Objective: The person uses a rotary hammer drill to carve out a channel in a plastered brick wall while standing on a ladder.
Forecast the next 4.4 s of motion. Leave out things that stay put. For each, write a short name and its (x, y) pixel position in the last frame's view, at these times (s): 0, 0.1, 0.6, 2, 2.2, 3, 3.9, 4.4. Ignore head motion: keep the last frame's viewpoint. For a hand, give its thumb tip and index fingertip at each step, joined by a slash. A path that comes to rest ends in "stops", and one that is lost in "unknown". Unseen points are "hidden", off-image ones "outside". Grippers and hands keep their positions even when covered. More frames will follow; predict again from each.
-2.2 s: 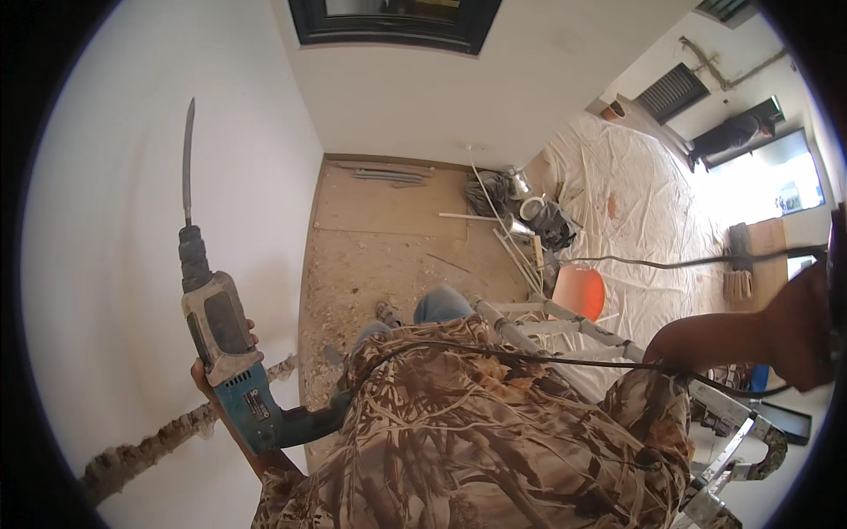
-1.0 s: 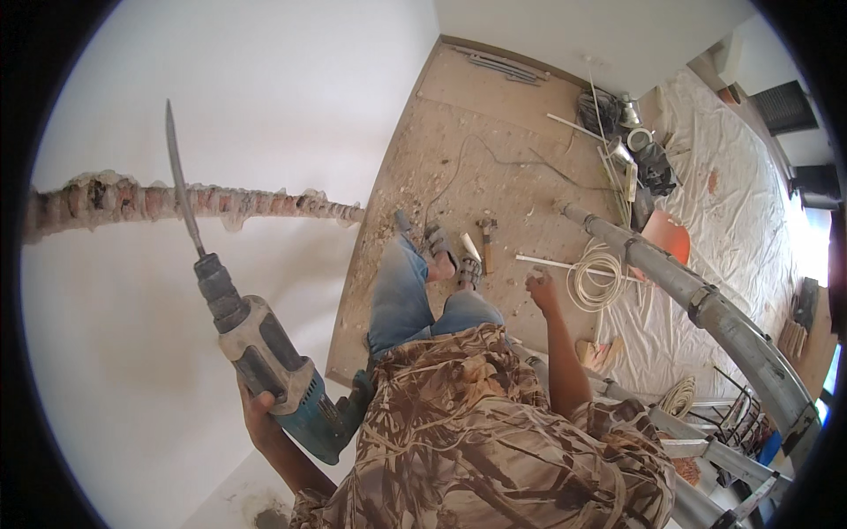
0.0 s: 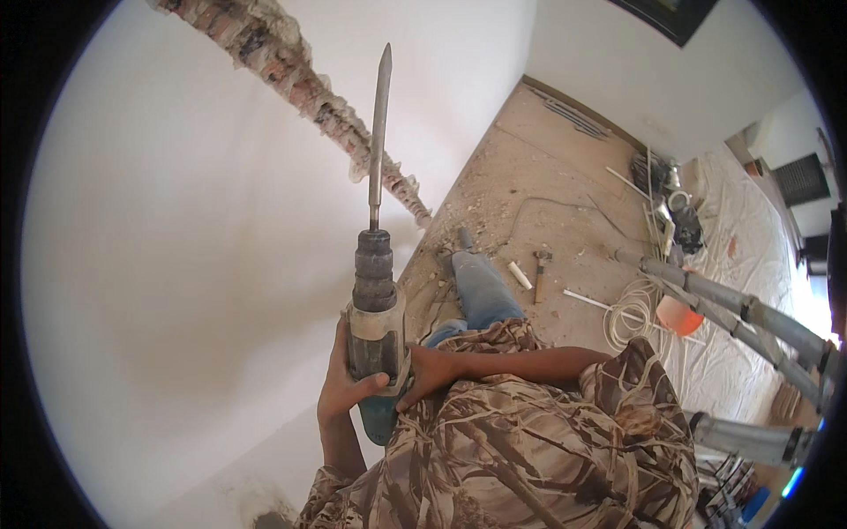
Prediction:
teal rotary hammer drill with chisel bit and cord: (377, 354) (381, 353) (384, 366) (547, 315) (532, 338) (460, 373) (478, 302) (485, 285)
left hand: (387, 376)/(359, 307) (389, 375)/(363, 302) (372, 375)/(367, 307) (537, 275)/(549, 278) (526, 296)/(539, 304) (452, 331)/(477, 336) (443, 278)/(478, 274) (458, 272)/(481, 267)
right hand: (402, 410)/(370, 360) (403, 408)/(371, 358) (407, 411)/(377, 355) (716, 463)/(743, 433) unknown

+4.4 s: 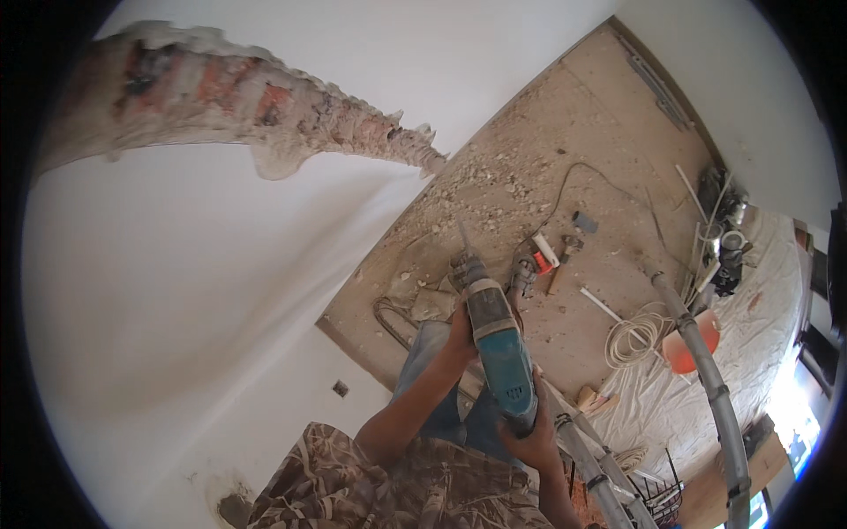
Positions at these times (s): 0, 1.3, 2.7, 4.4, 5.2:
teal rotary hammer drill with chisel bit and cord: (498, 337) (453, 243) (466, 257) (493, 229) (485, 236)
left hand: (465, 290)/(498, 294) (430, 202)/(458, 214) (437, 210)/(464, 220) (462, 197)/(480, 204) (448, 199)/(473, 204)
right hand: (504, 422)/(536, 369) (461, 313)/(485, 261) (487, 328)/(500, 274) (518, 291)/(519, 250) (506, 301)/(515, 255)

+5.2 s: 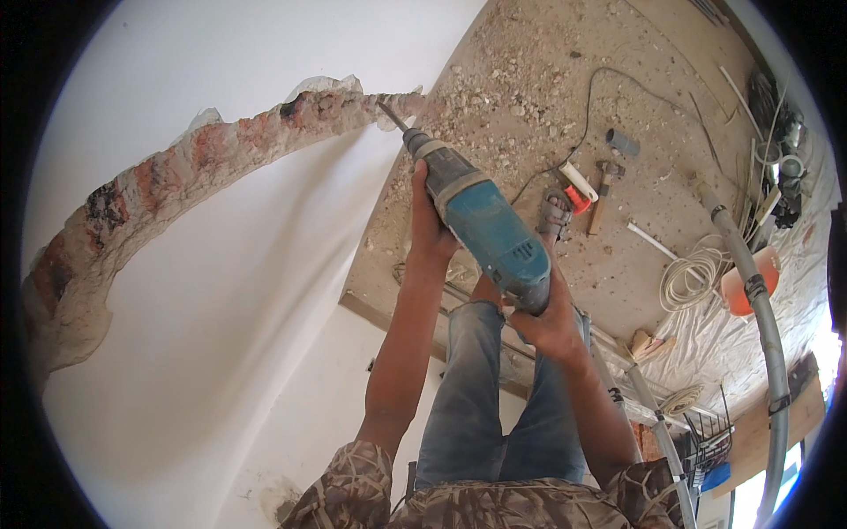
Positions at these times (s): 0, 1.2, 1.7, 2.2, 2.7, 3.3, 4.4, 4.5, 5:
teal rotary hammer drill with chisel bit and cord: (476, 212) (446, 179) (431, 179) (425, 183) (424, 200) (372, 171) (410, 205) (411, 201) (463, 248)
left hand: (413, 164)/(456, 160) (389, 142)/(439, 137) (380, 136)/(429, 134) (378, 143)/(422, 139) (375, 154)/(431, 150) (344, 145)/(382, 129) (372, 153)/(419, 155) (370, 155)/(418, 156) (408, 190)/(458, 188)
right hand: (517, 312)/(528, 235) (504, 278)/(514, 184) (477, 273)/(489, 179) (467, 286)/(474, 199) (456, 301)/(471, 219) (382, 263)/(400, 167) (432, 310)/(455, 226) (432, 311)/(454, 225) (482, 346)/(510, 272)

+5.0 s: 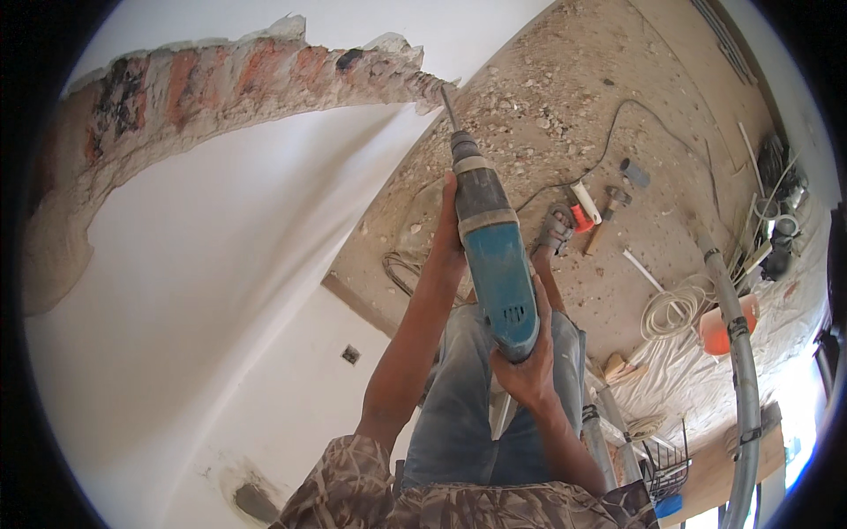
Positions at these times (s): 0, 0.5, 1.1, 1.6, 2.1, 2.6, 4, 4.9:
teal rotary hammer drill with chisel bit and cord: (492, 245) (442, 237) (421, 235) (460, 155) (487, 242) (436, 175) (437, 124) (465, 175)
left hand: (443, 176)/(491, 184) (398, 175)/(461, 169) (384, 177)/(444, 166) (413, 98)/(463, 105) (446, 176)/(487, 184) (398, 122)/(450, 130) (413, 100)/(451, 104) (430, 128)/(467, 136)
right hand: (498, 346)/(538, 276) (438, 339)/(477, 274) (416, 334)/(443, 273) (446, 254)/(497, 175) (490, 333)/(533, 272) (437, 276)/(489, 192) (436, 181)/(471, 122) (476, 256)/(507, 186)

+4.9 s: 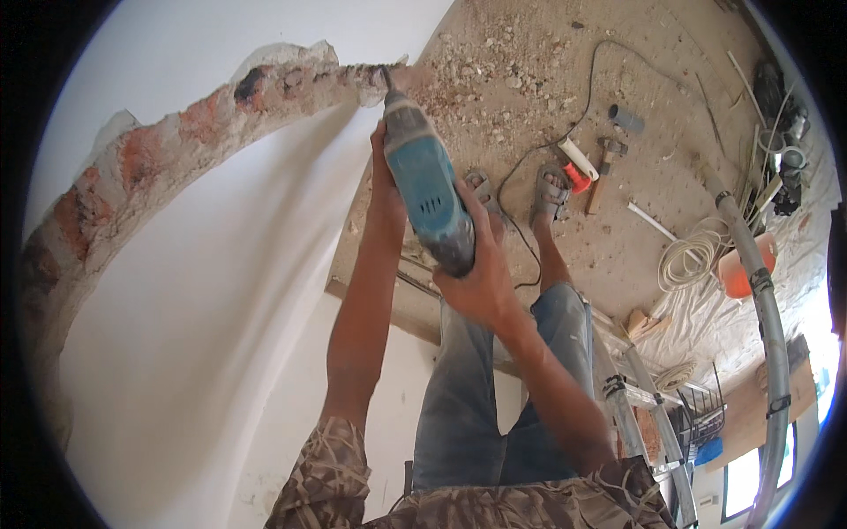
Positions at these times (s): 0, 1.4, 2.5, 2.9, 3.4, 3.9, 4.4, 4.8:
teal rotary hammer drill with chisel bit and cord: (421, 169) (393, 196) (440, 210) (404, 172) (390, 168) (408, 189) (360, 157) (398, 183)
left hand: (375, 123)/(421, 120) (346, 146)/(393, 136) (382, 153)/(437, 149) (360, 124)/(404, 113) (343, 133)/(391, 115) (354, 135)/(407, 121) (323, 130)/(370, 105) (353, 135)/(396, 115)
right hand: (449, 262)/(467, 175) (427, 309)/(433, 213) (479, 314)/(491, 233) (436, 269)/(444, 176) (419, 269)/(425, 165) (447, 312)/(447, 216) (377, 267)/(383, 155) (426, 293)/(438, 189)

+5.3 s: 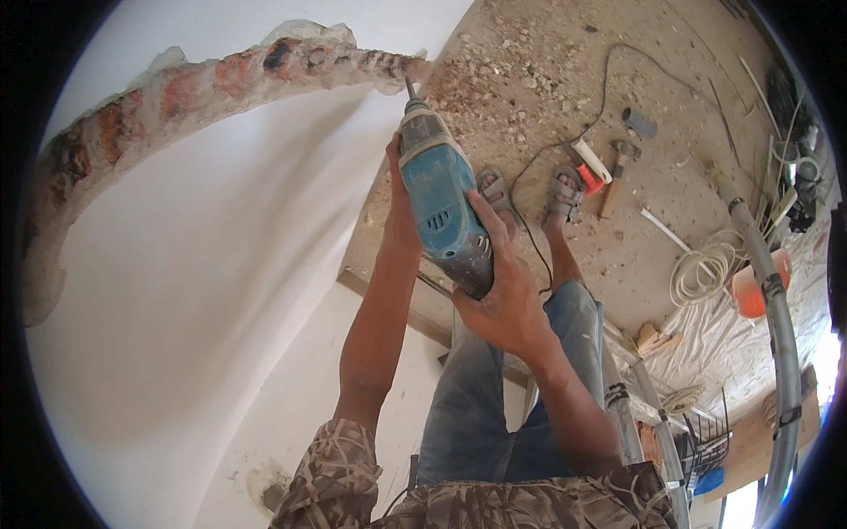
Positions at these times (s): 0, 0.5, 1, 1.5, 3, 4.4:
teal rotary hammer drill with chisel bit and cord: (437, 183) (462, 177) (431, 161) (447, 148) (501, 128) (435, 141)
left hand: (391, 136)/(443, 130) (397, 124)/(443, 121) (386, 113)/(429, 115) (413, 112)/(448, 117) (447, 83)/(472, 88) (391, 104)/(433, 104)
right hand: (470, 287)/(478, 196) (497, 285)/(518, 188) (463, 259)/(483, 171) (475, 247)/(491, 156) (543, 202)/(544, 156) (477, 222)/(473, 138)

